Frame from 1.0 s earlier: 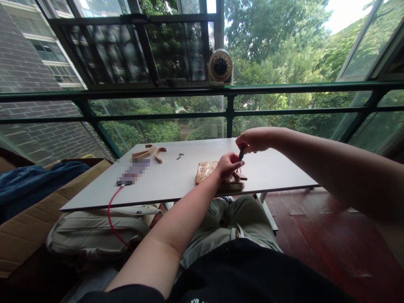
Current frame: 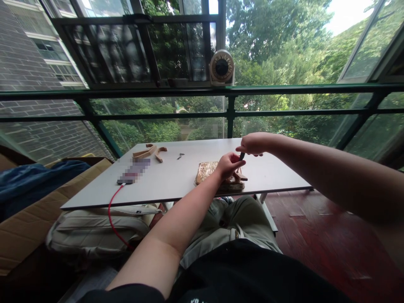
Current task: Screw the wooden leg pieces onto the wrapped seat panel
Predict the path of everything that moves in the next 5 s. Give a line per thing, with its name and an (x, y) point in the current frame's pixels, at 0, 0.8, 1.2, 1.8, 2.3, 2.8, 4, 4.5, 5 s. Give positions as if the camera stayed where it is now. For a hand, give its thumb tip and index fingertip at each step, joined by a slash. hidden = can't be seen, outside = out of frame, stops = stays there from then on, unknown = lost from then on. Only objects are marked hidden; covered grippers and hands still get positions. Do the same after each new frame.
right hand: (236, 153)/(248, 156) (245, 156)/(251, 157) (236, 155)/(251, 158) (247, 156)/(244, 154) (242, 156)/(249, 154) (240, 159)/(243, 156) stops

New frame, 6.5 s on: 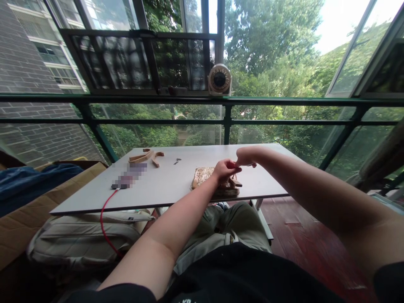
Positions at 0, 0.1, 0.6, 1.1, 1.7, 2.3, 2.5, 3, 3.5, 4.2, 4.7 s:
left hand: (243, 170)/(237, 168) (242, 169)/(236, 168) (242, 169)/(241, 172) (223, 170)/(225, 169) (219, 172)/(223, 171) stops
right hand: (235, 168)/(236, 165) (235, 169)/(236, 166) (242, 163)/(245, 163) (232, 165)/(239, 165) (230, 169)/(232, 168) (227, 163)/(228, 163) (233, 158)/(227, 157) (234, 161)/(229, 160) (229, 163)/(235, 163) (235, 164)/(232, 161) (228, 165)/(236, 166)

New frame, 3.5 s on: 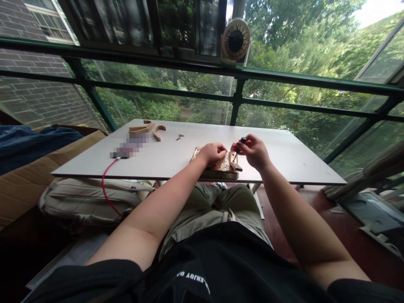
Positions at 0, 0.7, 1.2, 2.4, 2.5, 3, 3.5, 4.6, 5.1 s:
black-handled screwdriver: (239, 148) (241, 147) (240, 147) (239, 149) (240, 149) (241, 148) (242, 148) (246, 159) (256, 159)
left hand: (226, 152)/(226, 153) (226, 152)/(226, 153) (226, 153)/(226, 153) (226, 158)/(229, 155) (227, 158)/(231, 153) (230, 158)/(234, 157) (230, 158)/(234, 150) (230, 166)/(233, 152) (229, 168)/(235, 154)
right hand: (236, 143)/(243, 144) (242, 145)/(240, 142) (235, 146)/(242, 148) (238, 146)/(242, 146) (237, 147)/(244, 148) (241, 148)/(240, 142) (243, 147)/(240, 146) (247, 156)/(247, 156) (258, 161)/(258, 158)

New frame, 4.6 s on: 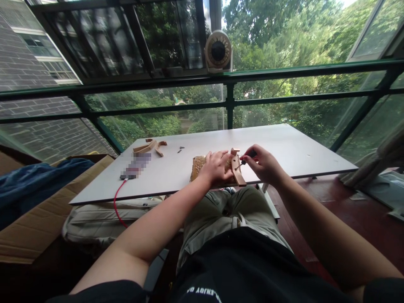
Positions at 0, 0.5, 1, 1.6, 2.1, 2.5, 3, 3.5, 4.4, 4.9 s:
black-handled screwdriver: (244, 162) (253, 160) (247, 156) (243, 156) (244, 153) (243, 155) (246, 156) (244, 155) stops
right hand: (245, 158)/(245, 158) (256, 161)/(255, 158) (250, 157)/(248, 155) (245, 157)/(244, 155) (241, 151)/(249, 153) (242, 155)/(241, 152) (248, 158)/(251, 156) (241, 150)/(254, 156) (241, 153)/(253, 153) (245, 154)/(244, 152)

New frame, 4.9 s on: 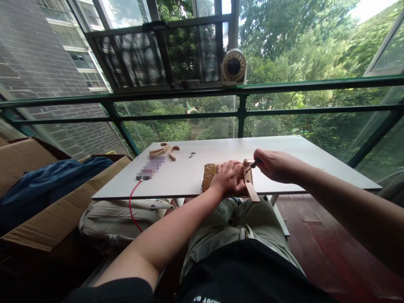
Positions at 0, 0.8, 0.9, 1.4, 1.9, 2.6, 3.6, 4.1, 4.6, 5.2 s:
black-handled screwdriver: (254, 164) (255, 164) (256, 165) (256, 162) (255, 165) (256, 162) (256, 161) (259, 156) (258, 166) (259, 171)
left hand: (242, 181)/(243, 169) (242, 180)/(244, 169) (242, 179)/(244, 168) (234, 177)/(241, 165) (235, 177)/(242, 167) (242, 179)/(243, 168) (232, 174)/(239, 166) (233, 172)/(239, 168) (235, 166)/(239, 165) (190, 155)/(187, 153)
right hand: (258, 164)/(257, 161) (256, 163)/(254, 157) (259, 168)/(253, 161) (253, 163)/(263, 163) (258, 169)/(252, 162) (255, 164)/(260, 162) (250, 164)/(260, 163) (257, 157)/(263, 157) (261, 168)/(255, 166) (262, 175)/(258, 175)

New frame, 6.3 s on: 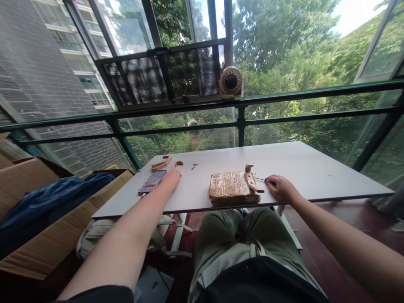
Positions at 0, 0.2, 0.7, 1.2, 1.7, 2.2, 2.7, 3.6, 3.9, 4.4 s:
curved wooden leg piece: (177, 167) (178, 169) (180, 177) (181, 179) (184, 172) (241, 179) (246, 182) (246, 180) (244, 179) (233, 174)
left hand: (183, 177)/(180, 173) (184, 178)/(182, 175) (185, 181)/(185, 178) (185, 187)/(184, 178) (188, 176)/(185, 175) (240, 186)/(243, 182) (242, 189)/(245, 186) (244, 198)/(247, 184) (245, 194)/(244, 183) (234, 180)/(236, 179)

